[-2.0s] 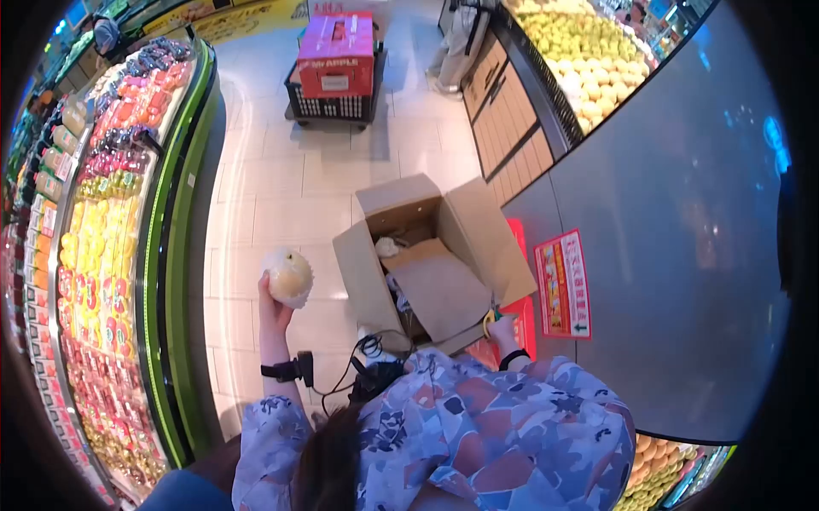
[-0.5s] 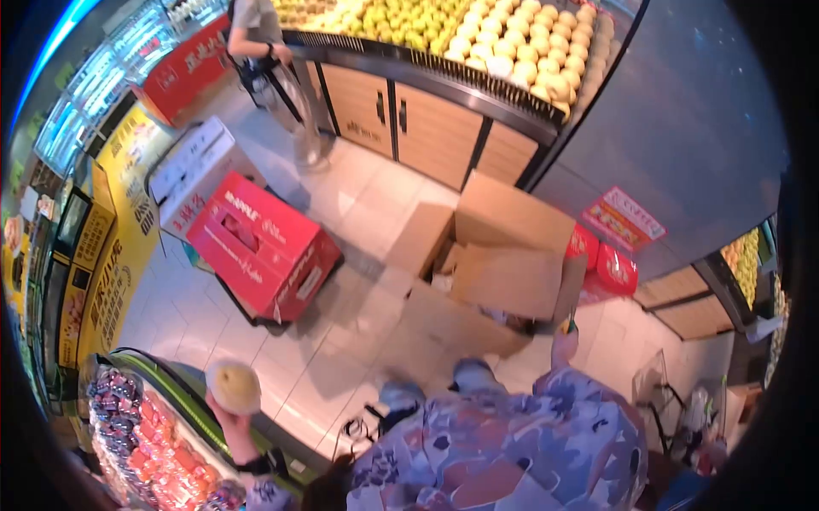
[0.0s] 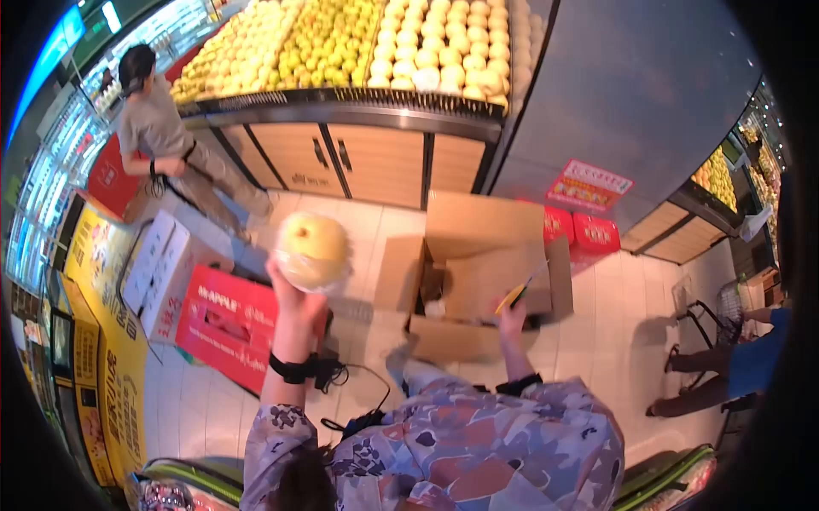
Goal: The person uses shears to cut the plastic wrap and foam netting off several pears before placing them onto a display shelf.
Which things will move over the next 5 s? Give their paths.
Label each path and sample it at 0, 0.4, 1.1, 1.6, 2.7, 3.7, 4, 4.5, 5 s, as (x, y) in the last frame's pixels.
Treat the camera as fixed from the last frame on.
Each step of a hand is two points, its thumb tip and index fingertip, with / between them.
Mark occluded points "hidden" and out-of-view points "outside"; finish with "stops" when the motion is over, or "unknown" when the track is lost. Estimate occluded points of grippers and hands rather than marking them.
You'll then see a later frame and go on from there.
large pale yellow pear: (312, 249) (389, 122) (376, 92) (320, 76) (308, 48) (336, 87) (325, 73) (283, 63) (282, 52)
white foam net with plastic wrap: (312, 277) (387, 149) (364, 92) (311, 76) (314, 43) (330, 80) (316, 69) (278, 69) (279, 56)
green and yellow scissors: (518, 294) (500, 222) (411, 98) (342, 85) (329, 53) (358, 79) (342, 64) hidden hidden
crumpled white foam net and wrap: (425, 80) (425, 80) (425, 80) (425, 80) (427, 98) hidden hidden hidden hidden
pale yellow pear: (484, 83) (484, 83) (484, 83) (484, 83) (484, 83) (484, 83) (484, 83) (486, 74) (479, 8)
left hand: (263, 254)/(307, 228) (355, 101)/(407, 108) (372, 75)/(387, 93) (307, 66)/(329, 70) (306, 38)/(329, 48) (331, 68)/(347, 80) (316, 63)/(332, 66) (271, 57)/(288, 58) (268, 46)/(284, 48)
right hand: (504, 297)/(507, 292) (478, 234)/(492, 215) (405, 105)/(411, 107) (339, 83)/(344, 79) (429, 105)/(434, 94) (355, 78)/(348, 83) (371, 78)/(364, 85) (472, 76)/(496, 65) (470, 8)/(483, 2)

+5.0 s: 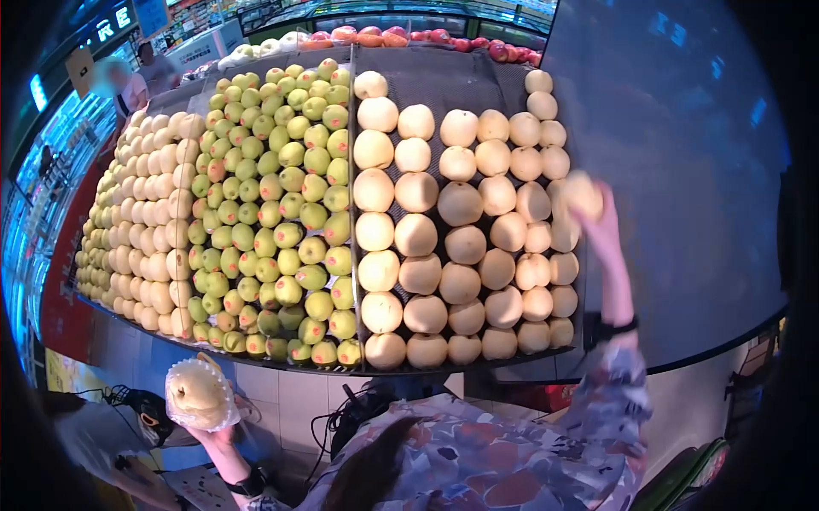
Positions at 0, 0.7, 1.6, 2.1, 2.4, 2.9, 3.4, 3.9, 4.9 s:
large pale yellow pear: (200, 392) (214, 405) (237, 377) (251, 376) (266, 393) (271, 387) (245, 424) (225, 437) (331, 357)
white foam net with plastic wrap: (205, 416) (223, 430) (241, 400) (255, 400) (276, 418) (289, 412) (232, 422) (207, 427) (243, 406)
green and yellow scissors: hidden hidden (245, 345) (264, 353) (276, 357) (231, 373) (199, 413) (172, 418) (208, 380)
pale yellow pear: (580, 198) (403, 80) (404, 91) stops
left hand: (173, 399)/(196, 371) (183, 417)/(197, 389) (205, 379)/(229, 355) (214, 378)/(237, 354) (229, 395)/(250, 369) (226, 388)/(255, 360) (216, 419)/(233, 400) (218, 441)/(209, 409) (220, 402)/(215, 386)
right hand: (570, 209)/(589, 183) (388, 86)/(415, 65) (406, 80)/(430, 70) (400, 129)/(423, 96) (404, 120)/(433, 97) (321, 401)/(290, 376) (249, 447)/(233, 402) (238, 464)/(215, 412) (369, 340)/(321, 334)

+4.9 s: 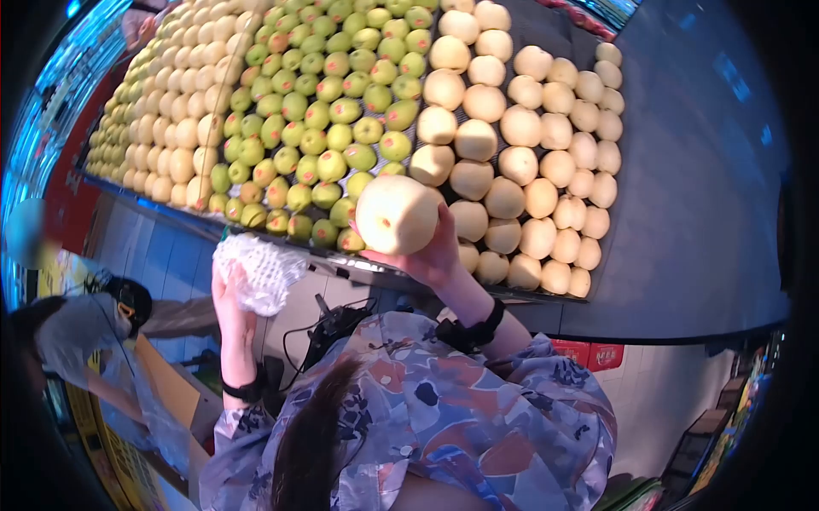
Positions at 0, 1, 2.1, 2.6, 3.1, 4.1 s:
large pale yellow pear: (397, 215) (545, 20) hidden hidden (530, 35) (525, 31)
white foam net with plastic wrap: (261, 272) (259, 260) (248, 280) (258, 260) (265, 251) (279, 236)
green and yellow scissors: (228, 235) (225, 241) (199, 315) (207, 291) (211, 275) hidden
left hand: (236, 264)/(234, 245) (238, 255)/(230, 247) (231, 290)/(222, 283) (240, 269)/(232, 265) (245, 259)/(236, 252) (262, 226)/(243, 225)
right hand: (449, 199)/(390, 188) (538, 14)/(555, 9) (505, 39)/(514, 30) (508, 40)/(520, 31) (524, 47)/(539, 39) (517, 34)/(538, 20)

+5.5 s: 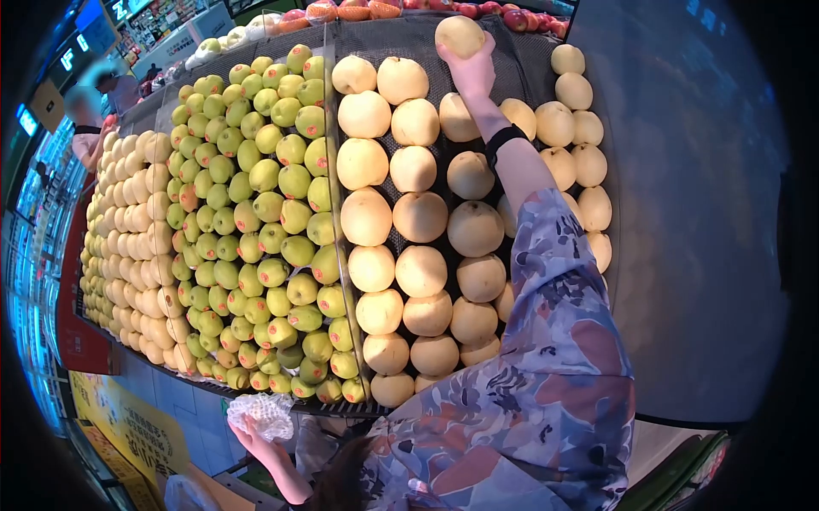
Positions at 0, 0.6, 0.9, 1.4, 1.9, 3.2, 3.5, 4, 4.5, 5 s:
large pale yellow pear: (459, 38) (458, 59) (460, 71) (485, 64) (532, 70) (534, 81) (539, 78) (535, 81) stops
pale yellow pear: (458, 116) (458, 116) (458, 116) (458, 116) (458, 116) (458, 116) (458, 116) (458, 116) (471, 128) (465, 121)
right hand: (441, 48)/(487, 35) (448, 73)/(478, 47) (449, 89)/(477, 55) (471, 82)/(502, 54) (519, 83)/(547, 62) (524, 90)/(545, 63) (533, 83)/(543, 57) (522, 93)/(536, 57) (476, 141)/(468, 97) (452, 117)/(452, 111)

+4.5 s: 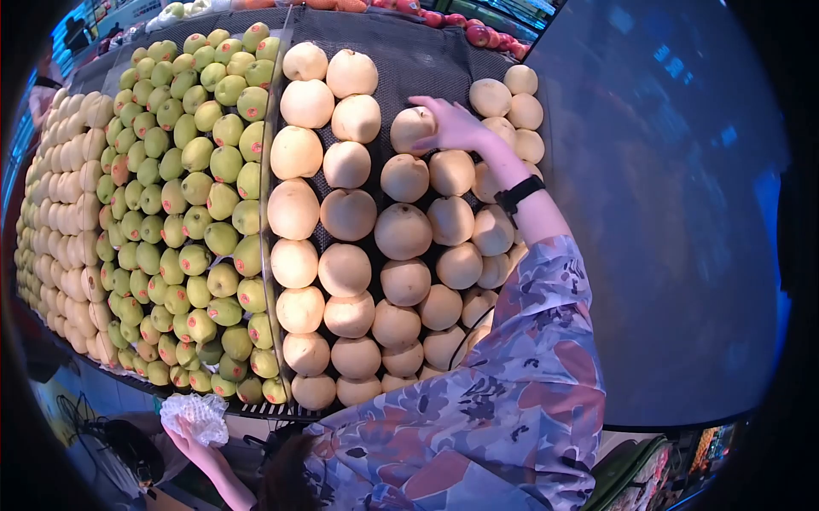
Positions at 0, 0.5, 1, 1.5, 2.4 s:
white foam net with plastic wrap: (196, 419) (193, 429) (190, 427) (217, 439) outside
green and yellow scissors: (156, 415) (156, 419) (153, 417) (168, 395) (424, 489)
left hand: (177, 421)/(165, 415) (175, 431)/(162, 426) (173, 430)/(160, 422) (193, 431)/(180, 414) (377, 502)/(390, 500)
right hand: (418, 143)/(417, 99) (396, 116)/(397, 112) (396, 108)/(407, 95) (447, 277)/(437, 236) (411, 495)/(423, 487)

